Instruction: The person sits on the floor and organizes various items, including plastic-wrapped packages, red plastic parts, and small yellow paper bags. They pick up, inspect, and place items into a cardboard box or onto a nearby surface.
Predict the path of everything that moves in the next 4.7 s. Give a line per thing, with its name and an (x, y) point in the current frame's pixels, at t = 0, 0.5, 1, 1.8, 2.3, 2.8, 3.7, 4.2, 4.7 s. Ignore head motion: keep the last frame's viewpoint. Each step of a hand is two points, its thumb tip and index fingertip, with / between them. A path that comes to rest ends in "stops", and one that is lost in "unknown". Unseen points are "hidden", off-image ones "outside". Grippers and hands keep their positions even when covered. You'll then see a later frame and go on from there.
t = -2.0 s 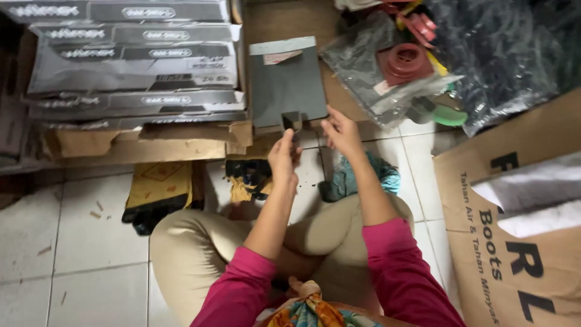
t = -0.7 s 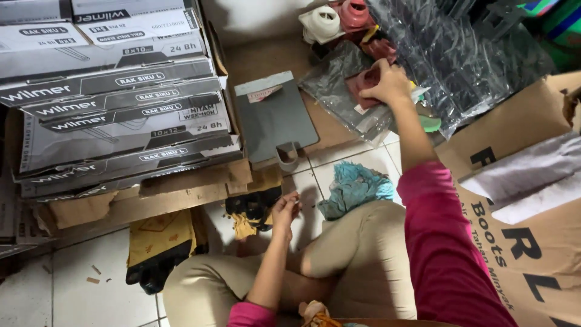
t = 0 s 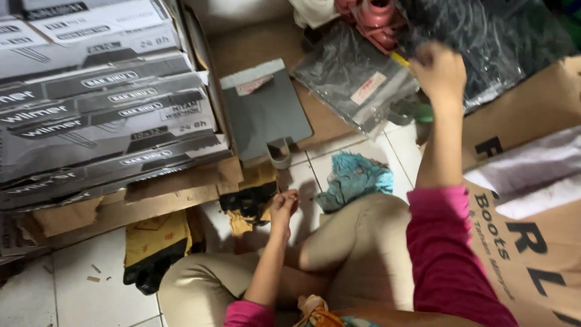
plastic-wrapped dark gray hoe head: (350, 73) (350, 73) (350, 73) (348, 83) (349, 85) (345, 91) (346, 117) (296, 239) (300, 202)
plastic-wrapped gray hoe head: (399, 112) (393, 110) (391, 113) hidden hidden (355, 95) stops
left hand: (292, 196)/(295, 193) (320, 193)/(321, 187) (352, 138)/(335, 134) (353, 147)/(338, 138) (369, 145)/(355, 141) (352, 107)/(352, 123) (338, 145)/(324, 138) (255, 249)/(242, 231) (284, 204)/(275, 191)
right hand: (415, 63)/(418, 55) (378, 119)/(403, 105) (378, 120)/(404, 109) (378, 122)/(380, 122) (377, 115)/(380, 120) (410, 116)/(423, 101) (415, 122)/(413, 126) (355, 179)/(355, 169) (355, 154)/(362, 148)

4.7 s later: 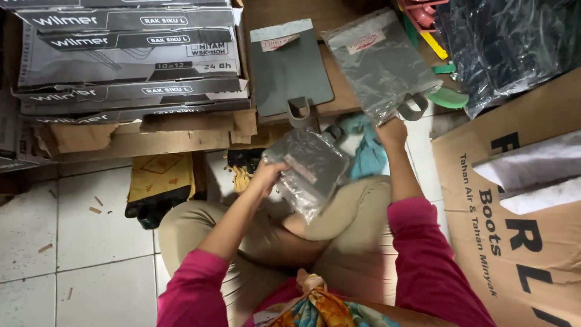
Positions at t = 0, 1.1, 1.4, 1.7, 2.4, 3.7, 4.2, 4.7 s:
plastic-wrapped dark gray hoe head: (307, 169) (312, 172) (309, 181) (310, 194) (315, 163) (317, 146) (337, 150) (336, 151)
teal cleaning rag: (368, 147) (315, 136) (310, 149) (313, 155) (407, 141) stops
left hand: (291, 167)/(285, 154) (293, 164)/(293, 165) (293, 162)/(293, 166) (290, 161)/(290, 164) (295, 161)/(294, 164) (294, 158)/(305, 136) (314, 180)/(320, 151) (312, 180)/(319, 164)
right hand: (369, 133)/(377, 129) (319, 141)/(329, 125) (313, 171)/(307, 146) (313, 189)/(302, 167) (338, 147)/(340, 126) (336, 149)/(347, 143) (343, 151)/(340, 138) (337, 153)/(335, 147)

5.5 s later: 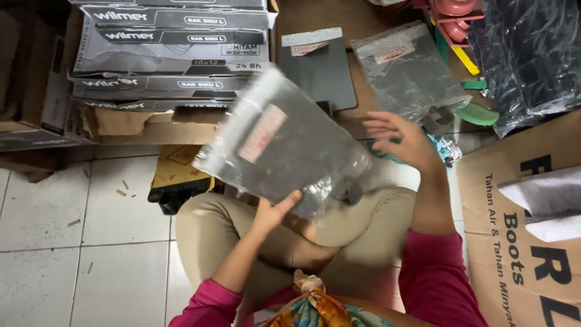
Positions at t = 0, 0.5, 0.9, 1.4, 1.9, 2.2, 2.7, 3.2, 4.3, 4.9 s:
plastic-wrapped dark gray hoe head: (287, 145) (266, 160) (273, 166) (312, 195) (334, 174) (353, 116) (343, 18) (315, 47) (312, 60) (315, 64)
left hand: (300, 192)/(289, 178) (302, 187)/(294, 187) (309, 195)/(293, 179) (227, 160)/(264, 172) (296, 204)/(296, 163) (318, 144)/(315, 113) (295, 141)/(294, 127) (302, 134)/(298, 109) (309, 156)/(299, 117) (307, 156)/(298, 115)
right hand: (369, 148)/(368, 114) (332, 185)/(330, 172) (328, 181)/(331, 179) (351, 174)/(374, 165) (411, 141)/(385, 162) (375, 135)/(400, 121) (367, 26)/(378, 17) (332, 49)/(336, 44) (342, 81)/(353, 77) (353, 86)/(356, 87)

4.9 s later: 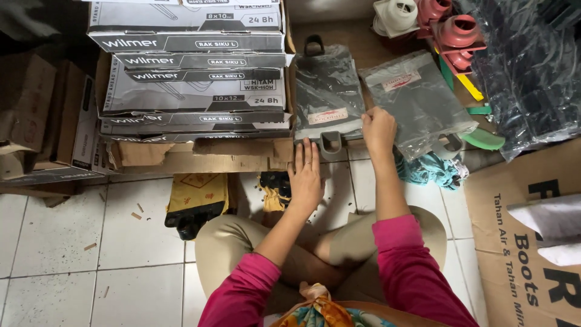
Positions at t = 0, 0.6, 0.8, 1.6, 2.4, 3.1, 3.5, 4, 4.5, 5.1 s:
plastic-wrapped gray hoe head: (417, 104) (417, 104) (417, 104) (418, 106) (414, 107) (412, 109) (411, 110) (386, 97) (336, 98) (328, 97)
right hand: (365, 115)/(368, 116) (364, 123)/(367, 121) (361, 125)/(367, 121) (419, 153)/(459, 134) (426, 140)/(451, 131) (426, 138)/(446, 132) (427, 141)/(450, 137) (412, 136)/(439, 134) (346, 126)/(369, 120) (327, 126)/(348, 120)

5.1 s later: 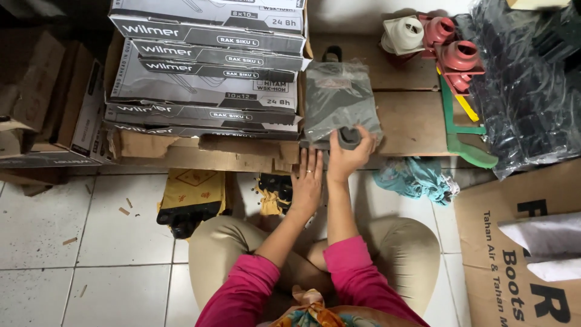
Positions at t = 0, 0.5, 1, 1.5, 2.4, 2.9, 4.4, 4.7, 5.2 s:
teal cleaning rag: (415, 180) (415, 180) (415, 180) (426, 176) (418, 177) (409, 180) (346, 98) (354, 97) (384, 77)
left hand: (316, 184)/(319, 153) (320, 184)/(319, 154) (323, 189)/(321, 153) (374, 150)/(362, 124) (358, 147)/(349, 144) (354, 143)/(345, 144) (356, 149)/(346, 142) (354, 154)/(346, 142) (356, 144)/(345, 142)
right hand: (337, 130)/(359, 126) (329, 136)/(351, 131) (395, 204)/(397, 199) (394, 198)/(404, 179) (410, 189)/(426, 172) (415, 174)/(426, 167) (350, 78)/(344, 73) (339, 121)/(344, 107) (375, 97)/(379, 80)

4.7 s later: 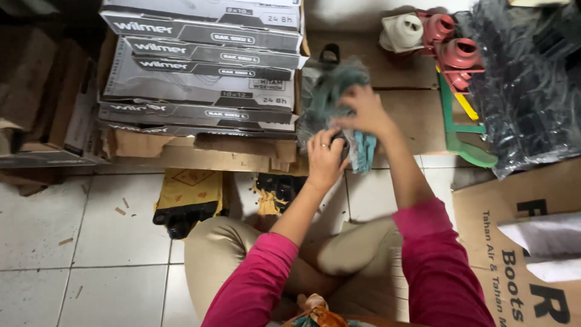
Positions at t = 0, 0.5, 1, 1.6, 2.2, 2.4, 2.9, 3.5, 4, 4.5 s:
red plastic flanged fitting: (461, 54) (461, 54) (461, 54) (461, 54) (461, 54) (461, 54) (461, 54) (461, 54) (461, 54) (452, 80)
red plastic flanged fitting: (459, 79) (459, 79) (459, 79) (459, 79) (459, 79) (459, 79) (459, 79) (459, 79) (459, 79) (434, 94)
teal cleaning rag: (345, 100) (374, 79) (407, 112) (378, 103) (423, 142) (425, 187) (419, 197) stops
green hacksaw frame: (447, 109) (447, 109) (447, 109) (447, 109) (447, 109) (447, 109) (448, 110) (419, 131) stops
yellow hacksaw frame: (466, 105) (466, 105) (466, 105) (466, 105) (466, 105) (466, 105) (466, 105) (466, 105) (423, 113) (412, 111)
right hand: (335, 123)/(339, 108) (372, 98)/(376, 80) (408, 124)/(415, 114) (372, 116)/(378, 101) (419, 155)/(423, 143) (423, 194)/(423, 184) (441, 125)/(453, 121) (416, 149)/(427, 144) (432, 123)/(439, 117) (425, 105)/(432, 100)

